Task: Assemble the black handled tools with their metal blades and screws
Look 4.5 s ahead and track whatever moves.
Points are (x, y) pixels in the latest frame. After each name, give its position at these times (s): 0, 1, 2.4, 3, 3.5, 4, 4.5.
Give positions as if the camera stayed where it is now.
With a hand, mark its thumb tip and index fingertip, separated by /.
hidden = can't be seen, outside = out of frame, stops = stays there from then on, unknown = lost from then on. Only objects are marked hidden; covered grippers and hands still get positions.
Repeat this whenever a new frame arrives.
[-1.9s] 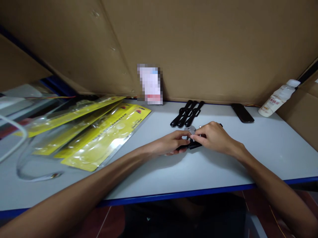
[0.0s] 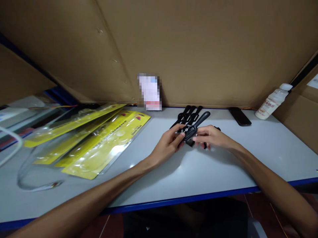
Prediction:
black two-handled spokeshave: (190, 132) (191, 133) (192, 137) (190, 138) (170, 116) (191, 124) (206, 120)
left hand: (188, 133)/(189, 132) (187, 134)/(192, 131) (191, 140)/(196, 136) (191, 139)/(193, 134) (172, 120)/(171, 117) (188, 130)/(181, 114) (185, 126)/(182, 116)
right hand: (193, 139)/(193, 142) (193, 139)/(192, 142) (190, 138)/(193, 137) (191, 137)/(192, 138) (214, 114)/(215, 125) (185, 134)/(188, 145) (205, 115)/(206, 121)

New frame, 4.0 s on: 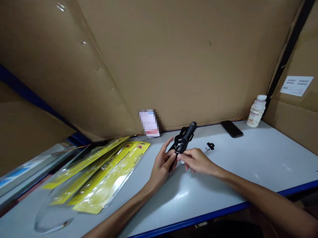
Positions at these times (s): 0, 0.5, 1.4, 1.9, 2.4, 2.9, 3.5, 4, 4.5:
black two-handled spokeshave: (181, 145) (195, 139) (204, 134) stops
black two-handled spokeshave: (188, 137) (188, 137) (188, 137) (188, 137) (189, 136) (189, 137) (183, 140) (179, 141) (173, 143)
left hand: (179, 152)/(174, 137) (176, 148)/(175, 138) (172, 150)/(174, 142) (174, 148)/(179, 139) (187, 142)/(187, 137) (184, 143)/(186, 138) (183, 144)/(184, 141) unknown
right hand: (179, 155)/(182, 165) (195, 134)/(197, 139) (204, 130)/(207, 135) (214, 132)/(215, 136) (211, 148)/(207, 143) (210, 148)/(207, 140) (213, 145)/(210, 140) (209, 147)/(214, 144) (209, 149)/(213, 145)

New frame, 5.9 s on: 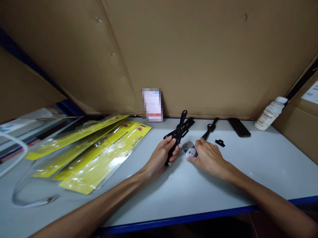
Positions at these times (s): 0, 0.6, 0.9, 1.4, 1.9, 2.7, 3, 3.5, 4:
black two-handled spokeshave: (177, 135) (184, 140) (186, 143) (187, 145) (187, 145) (188, 147) stops
slotted metal blade: (191, 153) (198, 149) (190, 149) (185, 145) (185, 145) (187, 146) stops
left hand: (180, 139)/(178, 144) (184, 141)/(179, 151) (186, 143)/(183, 152) (190, 147)/(187, 156) (190, 147)/(188, 155) (189, 149)/(181, 159) stops
right hand: (190, 157)/(194, 149) (194, 143)/(199, 147) (190, 148)/(196, 148) (191, 149)/(195, 152) (192, 149)/(196, 152) (219, 133)/(223, 139) (218, 141)/(216, 140) (217, 139)/(217, 138) (221, 141)/(223, 141)

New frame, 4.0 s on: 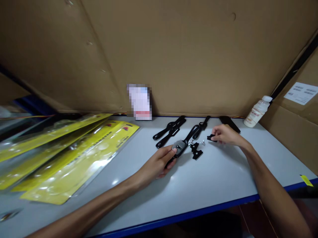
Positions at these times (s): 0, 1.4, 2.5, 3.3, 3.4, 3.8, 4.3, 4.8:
black two-handled spokeshave: (180, 147) (182, 151) (182, 154) (181, 155) (181, 155) (184, 157) (184, 157) (183, 153)
slotted metal blade: (179, 146) (180, 150) (180, 153) hidden hidden hidden hidden (181, 151)
small black cap plate: (212, 138) (196, 138) (182, 151) (180, 153) (179, 151) (181, 155) (182, 154) (184, 151)
left hand: (180, 149)/(173, 158) (183, 153)/(174, 160) (183, 153)/(176, 160) (182, 154)/(178, 160) (183, 155)/(178, 161) (185, 157)/(179, 165) (185, 155)/(175, 164) (185, 153)/(173, 161)
right hand: (212, 139)/(214, 138) (191, 136)/(189, 140) (184, 159)/(175, 147) (184, 158)/(176, 148) (183, 155)/(177, 146) (184, 151)/(185, 154) (186, 146)/(185, 149) (204, 139)/(205, 139)

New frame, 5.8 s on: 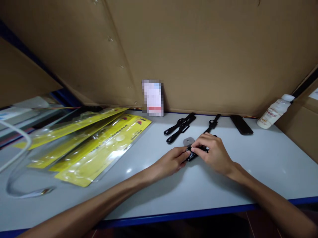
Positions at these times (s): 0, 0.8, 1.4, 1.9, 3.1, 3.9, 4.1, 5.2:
left hand: (194, 151)/(187, 159) (193, 156)/(191, 157) (193, 155)/(195, 153) (192, 153)/(196, 149) (190, 153)/(195, 150) (191, 154)/(193, 153) (190, 155)/(194, 154) (191, 155)/(196, 152)
right hand: (193, 147)/(192, 151) (194, 149)/(190, 156) (191, 148)/(190, 152) (192, 146)/(191, 151) (193, 144)/(190, 147) (191, 150)/(185, 154) (192, 150)/(187, 155) (192, 148)/(192, 153)

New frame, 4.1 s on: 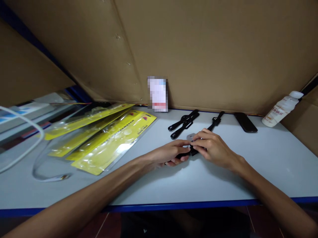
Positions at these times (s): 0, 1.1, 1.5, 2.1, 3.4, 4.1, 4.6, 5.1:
left hand: (193, 150)/(197, 149) (194, 150)/(199, 147) (194, 150)/(196, 150) (192, 147)/(194, 150) (193, 149)/(191, 153) (194, 150)/(194, 154) (194, 152)/(195, 152) (194, 151)/(196, 151)
right hand: (195, 145)/(190, 150) (195, 144)/(195, 149) (201, 147)/(191, 149) (196, 144)/(198, 148) (201, 145)/(196, 151) (197, 146)/(193, 151) (196, 145)/(195, 149) (197, 141)/(194, 147)

